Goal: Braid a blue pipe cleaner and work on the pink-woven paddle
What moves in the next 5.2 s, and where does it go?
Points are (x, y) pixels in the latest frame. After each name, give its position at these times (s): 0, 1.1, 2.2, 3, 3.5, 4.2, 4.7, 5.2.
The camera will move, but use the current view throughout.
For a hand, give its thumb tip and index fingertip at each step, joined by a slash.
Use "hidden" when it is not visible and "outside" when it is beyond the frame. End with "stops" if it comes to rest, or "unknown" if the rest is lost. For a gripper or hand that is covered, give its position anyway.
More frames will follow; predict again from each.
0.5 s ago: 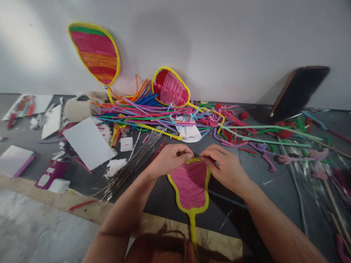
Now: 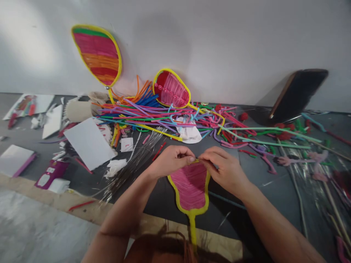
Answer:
thin silver wire: (197, 158) (197, 158) (195, 160) (196, 157) (196, 161) (190, 160) (195, 161) (198, 167)
short light pink pipe cleaner piece: hidden hidden hidden hidden hidden (230, 146) (217, 168) (228, 160)
left hand: (195, 159)/(194, 162) (195, 160)/(196, 161) (192, 162)/(192, 165) (195, 159)/(192, 162) (198, 164)/(192, 166) (192, 163)/(188, 163) (196, 164)/(194, 165) (196, 168)/(194, 173)
right hand: (203, 159)/(199, 160) (205, 159)/(200, 160) (203, 160)/(196, 161) (203, 157)/(198, 161) (207, 163)/(201, 156) (234, 146)/(231, 148) (224, 175)/(221, 176) unknown

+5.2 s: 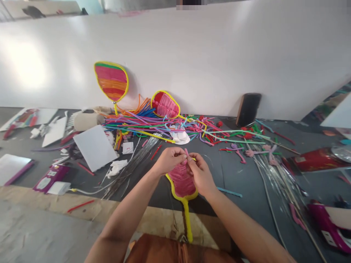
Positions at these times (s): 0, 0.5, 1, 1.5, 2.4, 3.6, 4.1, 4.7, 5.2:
thin silver wire: (187, 156) (185, 154) (188, 155) (187, 156) (181, 161) (186, 158) stops
short light pink pipe cleaner piece: (208, 150) (215, 146) hidden hidden hidden hidden hidden hidden hidden
short red pipe cleaner: (156, 153) (156, 153) (156, 153) (156, 153) (153, 155) (225, 139) (211, 142) (207, 144) (207, 144)

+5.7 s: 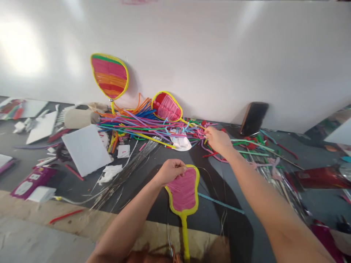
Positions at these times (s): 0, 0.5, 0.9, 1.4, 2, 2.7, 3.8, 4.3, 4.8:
thin silver wire: (186, 168) (187, 166) (191, 170) (191, 172) (191, 173) (195, 174) (196, 171) (196, 172) (193, 171)
short hot pink pipe cleaner piece: (205, 132) (194, 182) (190, 167) (190, 169) (190, 169) (194, 169) (194, 171) (195, 170) (191, 169)
left hand: (188, 169)/(186, 172) (189, 167)/(186, 169) (193, 170)/(190, 174) (193, 171)/(190, 173) (195, 174)/(191, 177) (194, 176)/(197, 171) (192, 171)/(195, 174) (191, 171)/(194, 173) (189, 169)/(192, 173)
right hand: (208, 134)/(204, 134) (194, 183)/(195, 189) (193, 172)/(190, 172) (194, 174)/(189, 171) (192, 173)/(190, 170) (197, 170)/(194, 173) (201, 169)/(195, 176) (200, 170)/(193, 172) (195, 174)/(190, 172)

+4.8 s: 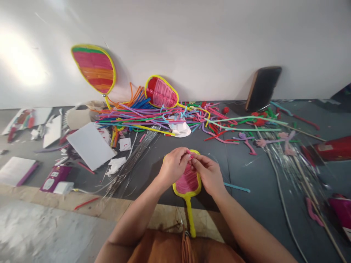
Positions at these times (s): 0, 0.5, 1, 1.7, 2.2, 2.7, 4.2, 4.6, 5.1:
thin silver wire: (191, 156) (190, 153) (192, 153) (192, 146) (188, 156) (191, 153) (192, 154) (190, 154) (188, 155)
short hot pink pipe cleaner piece: (190, 154) (189, 154) (192, 155) (183, 152) (185, 154) (190, 155) (192, 154) (190, 156) (191, 157)
right hand: (193, 158)/(189, 157) (199, 159)/(197, 161) (193, 157)/(195, 161) (201, 144)/(196, 147) (192, 163)/(189, 161) (195, 155)/(195, 159) stops

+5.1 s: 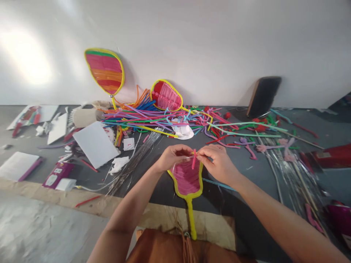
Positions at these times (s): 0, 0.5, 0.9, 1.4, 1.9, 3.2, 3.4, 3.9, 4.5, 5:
thin silver wire: (192, 156) (190, 157) (190, 154) (191, 157) (188, 162) (193, 157) (192, 158) (189, 163) stops
left hand: (193, 160)/(192, 153) (195, 160)/(189, 159) (182, 149)/(182, 147) (189, 159)/(189, 161) (194, 163)/(192, 165) (189, 162)/(191, 157) (190, 160)/(192, 159) (192, 166)/(190, 169) (188, 160)/(189, 161) (187, 162)/(187, 168)
right hand: (198, 155)/(198, 160) (196, 155)/(193, 159) (196, 157)/(198, 162) (195, 159)/(192, 163) (196, 160)/(194, 164) (197, 156)/(196, 159) (196, 157)/(195, 159) (198, 164)/(194, 168) (198, 159)/(194, 160) (193, 160)/(192, 161)

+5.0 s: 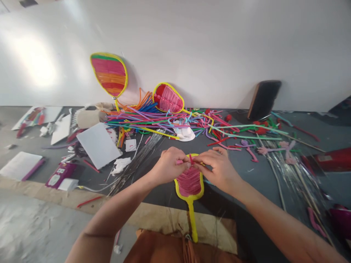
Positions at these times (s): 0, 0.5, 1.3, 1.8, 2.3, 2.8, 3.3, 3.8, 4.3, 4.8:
short hot pink pipe cleaner piece: (191, 160) (191, 162) (190, 163) (192, 165) (191, 162) (197, 162) (198, 162) (198, 163) (195, 164) (195, 164)
right hand: (195, 162)/(193, 163) (195, 164)/(192, 166) (199, 162)/(193, 166) (194, 166)/(196, 173) (198, 164)/(193, 164) (196, 154)/(200, 179) (196, 170)/(199, 173) (201, 160)/(200, 171) (197, 169)/(201, 175) (201, 167)/(196, 167)

